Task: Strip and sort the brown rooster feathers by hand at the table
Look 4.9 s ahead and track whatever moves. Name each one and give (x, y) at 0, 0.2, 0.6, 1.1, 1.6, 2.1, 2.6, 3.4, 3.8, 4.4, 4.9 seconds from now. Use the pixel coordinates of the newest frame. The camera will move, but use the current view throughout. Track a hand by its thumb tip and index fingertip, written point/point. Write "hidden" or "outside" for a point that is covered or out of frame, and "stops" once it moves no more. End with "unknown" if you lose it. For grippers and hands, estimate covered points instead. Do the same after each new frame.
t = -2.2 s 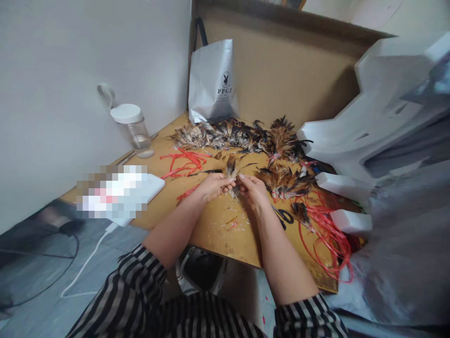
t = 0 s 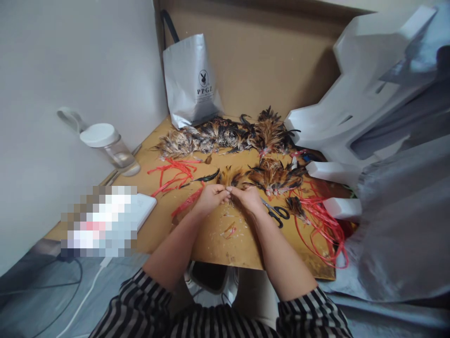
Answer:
small bunch of brown rooster feathers: (230, 178) (217, 167) (204, 171) (209, 173) (208, 173) (213, 176) (217, 178) (214, 176) stops
left hand: (229, 193)/(230, 196) (222, 181)/(223, 184) (211, 181)/(211, 180) (214, 186)/(216, 185) (213, 185)/(214, 184) (216, 191)/(216, 191) (219, 190)/(221, 190) (218, 188)/(218, 192) stops
right hand: (230, 188)/(230, 190) (231, 185)/(230, 185) (219, 200)/(225, 202) (226, 194)/(226, 196) (224, 193)/(226, 197) (224, 197)/(223, 201) (227, 192)/(228, 192) (229, 195)/(229, 196) (229, 198)/(228, 198) (230, 201)/(227, 200) (237, 207)/(228, 206)

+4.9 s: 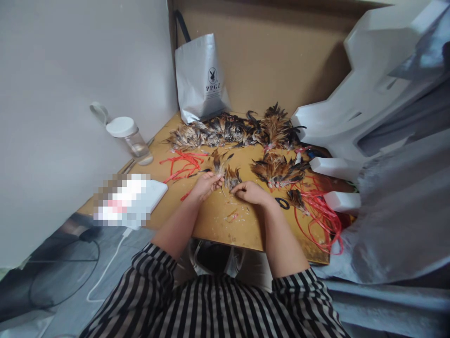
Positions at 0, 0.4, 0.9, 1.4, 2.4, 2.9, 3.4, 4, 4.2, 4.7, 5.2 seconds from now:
right hand: (239, 195)/(231, 195) (239, 205)/(230, 202) (228, 184)/(228, 187) (233, 179)/(233, 181) (226, 177)/(228, 177) (228, 176)/(231, 179) (224, 192)/(224, 194) (230, 175)/(230, 177) stops

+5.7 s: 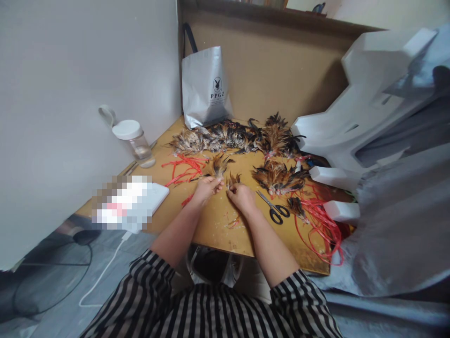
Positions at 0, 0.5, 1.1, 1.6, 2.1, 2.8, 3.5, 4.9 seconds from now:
small bunch of brown rooster feathers: (219, 168) (221, 169) (227, 173) (223, 171) (223, 169) (225, 174) (229, 173) (233, 177)
left hand: (223, 179)/(223, 182) (224, 180)/(224, 184) (228, 184)/(228, 188) (227, 182)/(227, 187) (226, 181)/(227, 185) (228, 185)/(228, 189) (229, 184)/(227, 189) (230, 190)/(231, 193)
right hand: (230, 192)/(230, 192) (234, 184)/(234, 186) (230, 182)/(230, 184) (234, 179)/(233, 181) (229, 182)/(228, 184) (231, 183)/(230, 184) (229, 183)/(229, 184) (229, 185)/(231, 190)

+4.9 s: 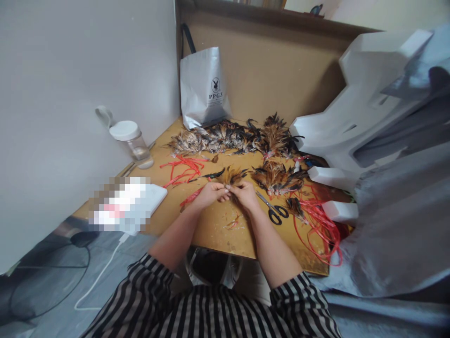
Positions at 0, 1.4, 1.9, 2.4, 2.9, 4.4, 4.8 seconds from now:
small bunch of brown rooster feathers: (231, 177) (219, 169) (219, 169) (228, 176) (225, 173) stops
left hand: (229, 191)/(230, 194) (222, 180)/(222, 185) (223, 181)/(223, 185) (228, 187)/(230, 189) (225, 186)/(227, 185) stops
right hand: (228, 186)/(230, 191) (236, 188)/(237, 188) (237, 183)/(238, 184) (231, 183)/(235, 188) (230, 184)/(231, 186) (240, 182)/(238, 184) (231, 189)/(233, 191)

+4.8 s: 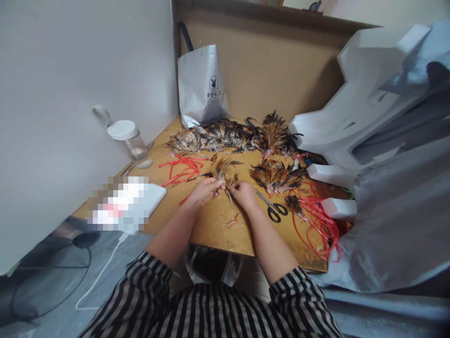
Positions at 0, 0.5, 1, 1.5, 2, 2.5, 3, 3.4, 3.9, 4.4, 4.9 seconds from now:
right hand: (230, 187)/(232, 190) (234, 186)/(233, 188) (235, 184)/(235, 184) (233, 186)/(233, 189) (228, 180)/(229, 183) (229, 181)/(231, 184) (228, 180)/(231, 184) (227, 182)/(229, 185) (230, 199)/(231, 201) (234, 189)/(234, 191) (228, 182)/(228, 184)

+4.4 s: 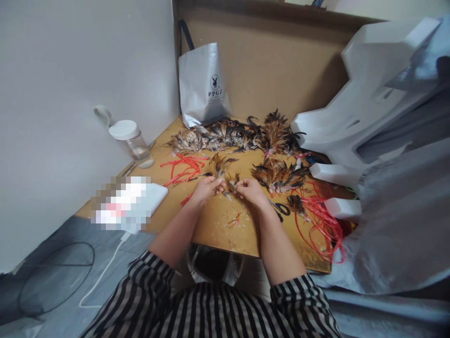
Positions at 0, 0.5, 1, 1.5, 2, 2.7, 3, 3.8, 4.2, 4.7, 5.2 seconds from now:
small bunch of brown rooster feathers: (220, 167) (228, 173) (228, 173) (228, 174) (226, 172) (221, 168) (220, 168) (227, 173) (227, 173) (223, 171) (224, 172)
right hand: (236, 188)/(236, 190) (230, 181)/(230, 184) (229, 182)/(230, 183) (229, 183)/(232, 184) (235, 181)/(237, 181) (231, 194)/(231, 194) (230, 196)/(230, 197) (231, 180)/(234, 182) (230, 182)/(233, 182) (229, 184)/(232, 176) (229, 182)/(232, 176)

